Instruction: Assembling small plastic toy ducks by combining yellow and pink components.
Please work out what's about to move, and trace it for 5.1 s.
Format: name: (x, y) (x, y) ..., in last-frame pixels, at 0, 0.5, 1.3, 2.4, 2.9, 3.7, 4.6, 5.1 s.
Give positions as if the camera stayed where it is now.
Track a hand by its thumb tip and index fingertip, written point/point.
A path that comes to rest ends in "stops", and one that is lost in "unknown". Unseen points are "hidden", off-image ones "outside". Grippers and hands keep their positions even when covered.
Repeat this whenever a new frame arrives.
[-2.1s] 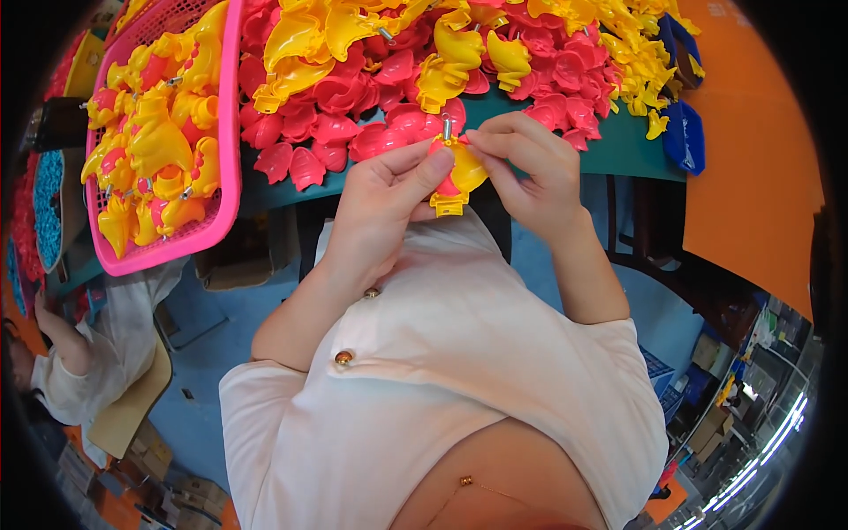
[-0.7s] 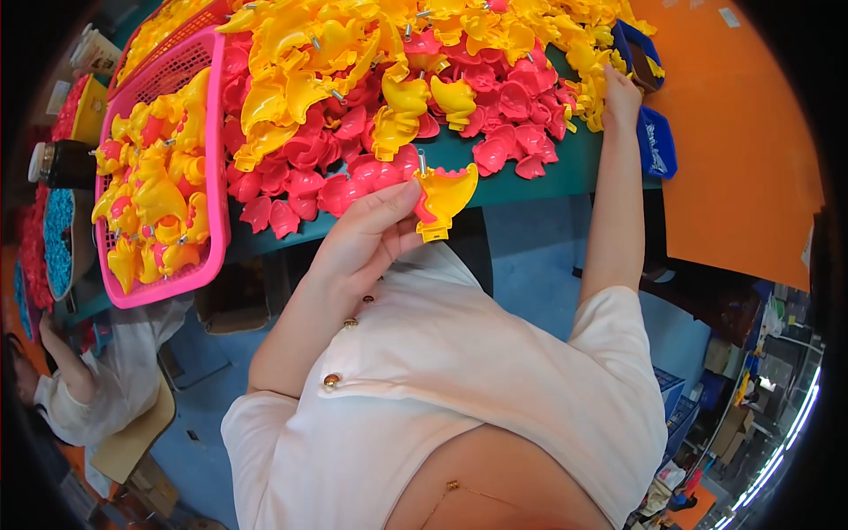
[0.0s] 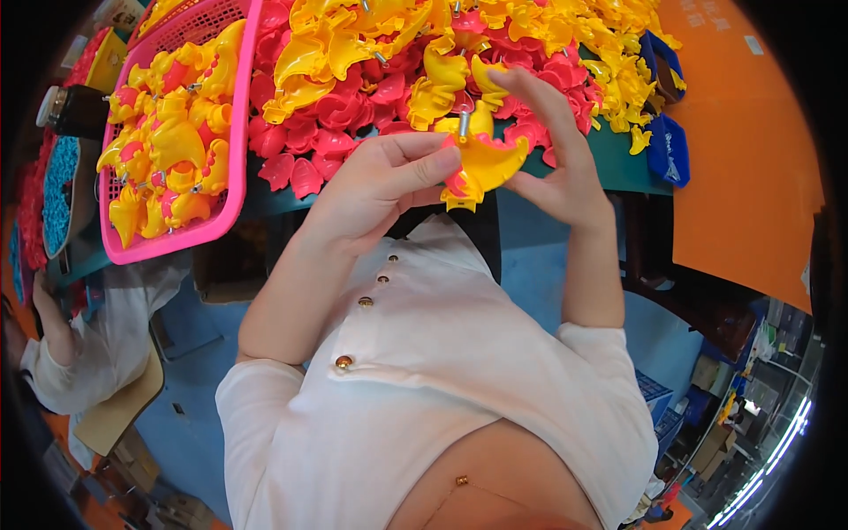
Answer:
yellow duck half with spring and pink belly: (477, 168) (466, 129) (486, 125) (469, 139) (409, 202) (397, 190) (442, 191) (446, 170)
plain yellow duck half: (480, 122) (561, 102) (536, 126) (502, 129) (424, 190) (407, 181) (454, 185) (455, 160)
left hand: (451, 146)/(471, 145) (439, 113)/(456, 117) (476, 104)/(473, 102) (494, 168)/(470, 96) (466, 199)/(459, 177) (454, 195)/(430, 192) (487, 209)/(467, 199) (466, 185)/(456, 153)
right hand: (496, 157)/(506, 83) (529, 155)/(554, 79) (509, 181)/(545, 92) (518, 143)/(502, 93) (469, 179)/(459, 163) (506, 110)/(502, 99) (615, 129)/(623, 125) (480, 194)/(480, 150)

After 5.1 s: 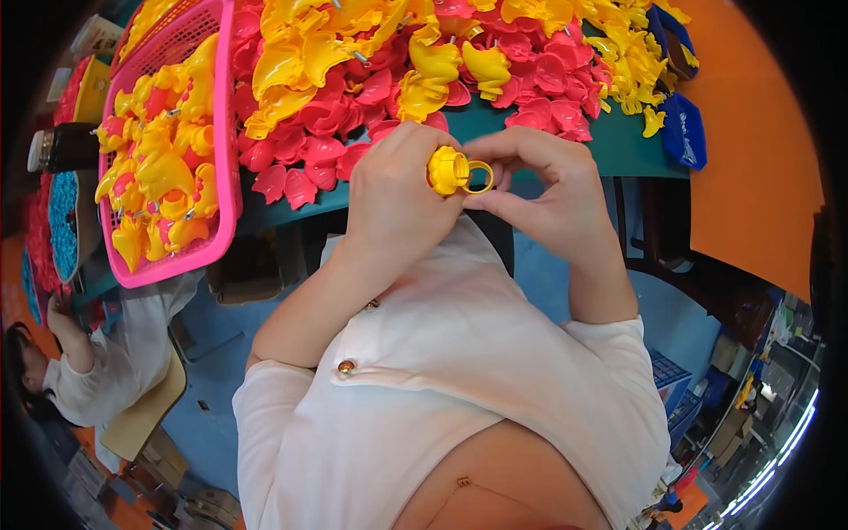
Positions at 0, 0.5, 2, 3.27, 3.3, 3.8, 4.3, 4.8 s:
yellow duck half with spring and pink belly: (441, 172) (414, 177) hidden hidden hidden hidden hidden hidden
plain yellow duck half: (450, 160) (418, 163) hidden hidden hidden hidden hidden hidden
small yellow ring: (477, 176) (421, 177) hidden hidden hidden hidden hidden hidden
yellow duck half with spring: hidden hidden (432, 143) (376, 103) (385, 107) (473, 129) (472, 121) (472, 121)
yellow duck shell half: hidden hidden hidden (274, 63) (274, 63) (274, 63) (434, 91) (432, 63)
left hand: (465, 185)/(451, 153) (425, 184)/(412, 158) (399, 119)/(414, 110) (342, 104)/(326, 123) (355, 106)/(337, 125) (265, 66)/(250, 48) (390, 105)/(369, 84) (327, 80)/(304, 74)
right hand: (478, 197)/(475, 150) (427, 201)/(422, 160) (463, 157)/(451, 146) (389, 103)/(388, 68) (387, 121)/(385, 81) (487, 124)/(482, 96) (441, 95)/(427, 62) (418, 49)/(405, 39)

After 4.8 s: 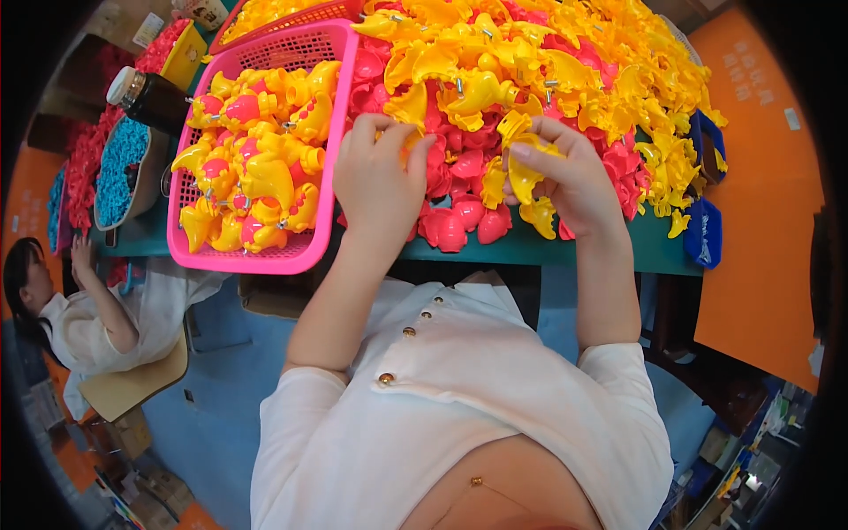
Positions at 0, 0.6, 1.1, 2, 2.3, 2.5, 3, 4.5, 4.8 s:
yellow duck shell half: (527, 164) outside hidden hidden hidden hidden hidden hidden hidden
yellow duck half with spring: hidden hidden hidden (483, 274) (480, 256) (448, 249) (468, 228) (412, 136) (412, 136)
yellow duck half with spring: hidden hidden hidden (461, 155) (461, 155) (452, 153) (535, 220) (471, 248) (463, 276)
left hand: (432, 147)/(415, 135) (423, 174)/(418, 134) (396, 167)/(404, 140) (516, 281)/(518, 259) (449, 218)/(491, 225) (411, 210)/(455, 210) (450, 219)/(462, 202) (452, 219)/(473, 220) (460, 247)/(467, 257)
right hand: (519, 149)/(505, 133) outside (456, 83)/(432, 48) (513, 256)/(506, 218) (490, 155)/(497, 139) (466, 148)/(481, 132) (554, 206)/(552, 187) (578, 201)/(581, 190) (551, 226)/(554, 210)

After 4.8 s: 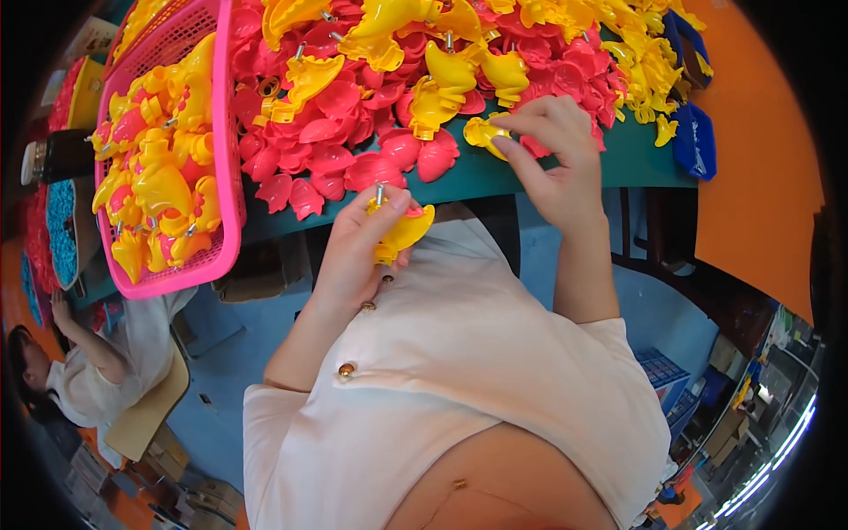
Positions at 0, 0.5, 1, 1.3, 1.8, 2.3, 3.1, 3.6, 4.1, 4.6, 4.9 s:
yellow duck half with spring: (486, 134) (486, 134) (482, 134) (458, 198) (476, 192) (473, 201) (472, 226) (469, 218) (481, 154) stops
yellow duck half with spring: (401, 229) (437, 234) (450, 202) (429, 185) (444, 177) (441, 186) (450, 203) (439, 200) (430, 180) (449, 175) (469, 177)
pink belly shell: hidden hidden hidden hidden hidden hidden hidden hidden (556, 128) (556, 128) (469, 179)
small pink ridged strip: (413, 211) (452, 223) (456, 184) hidden hidden hidden hidden hidden (424, 152) (446, 141) (474, 142)
small pink ridged strip: hidden hidden hidden hidden hidden (527, 171) (488, 201) (487, 198) (475, 129) hidden hidden
left hand: (394, 193)/(408, 203) (448, 206)/(446, 217) (470, 199)/(466, 188) (456, 188)/(447, 164) (482, 191)/(469, 160) (482, 200)/(470, 163) (479, 223)/(478, 186) (473, 211)/(451, 178) (394, 146)/(433, 142) (405, 134)/(457, 121) (428, 133)/(480, 124)
right hand: (504, 147)/(505, 127) (569, 425)/(591, 470) (493, 165)/(495, 151) (500, 195)/(502, 172) (552, 99)/(550, 91) (541, 161)/(534, 140) (497, 210)/(492, 194) (480, 205)/(477, 196) (527, 145)/(540, 128) (561, 142)/(562, 131) (486, 191)/(480, 181)

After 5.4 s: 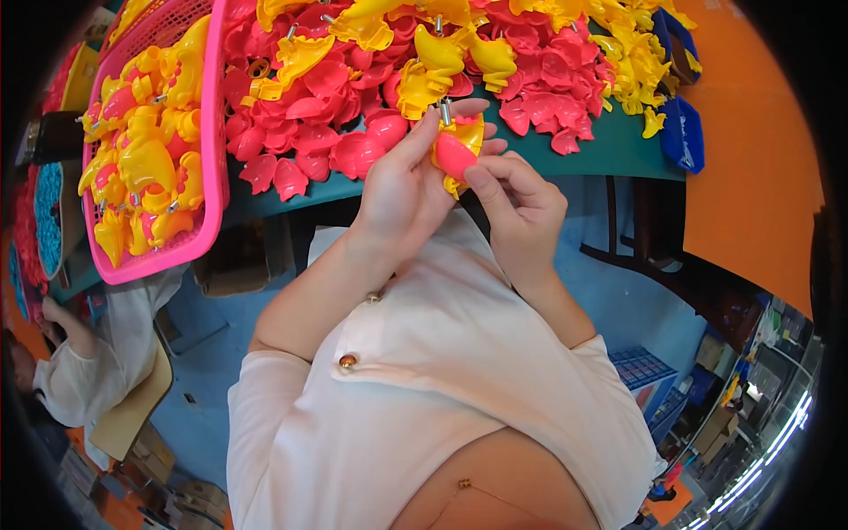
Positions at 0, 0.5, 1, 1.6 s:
yellow duck half with spring: (461, 146) (504, 140) (503, 140) (491, 152)
pink belly shell: (454, 156) (506, 153) (497, 150) (468, 159)
left hand: (426, 109)/(481, 108) (471, 102)/(523, 105) (472, 102)/(521, 100) (489, 145)/(486, 111)
right hand: (472, 172)/(470, 166) (532, 164)/(518, 161) (516, 166)/(509, 163) (558, 149)/(551, 145)

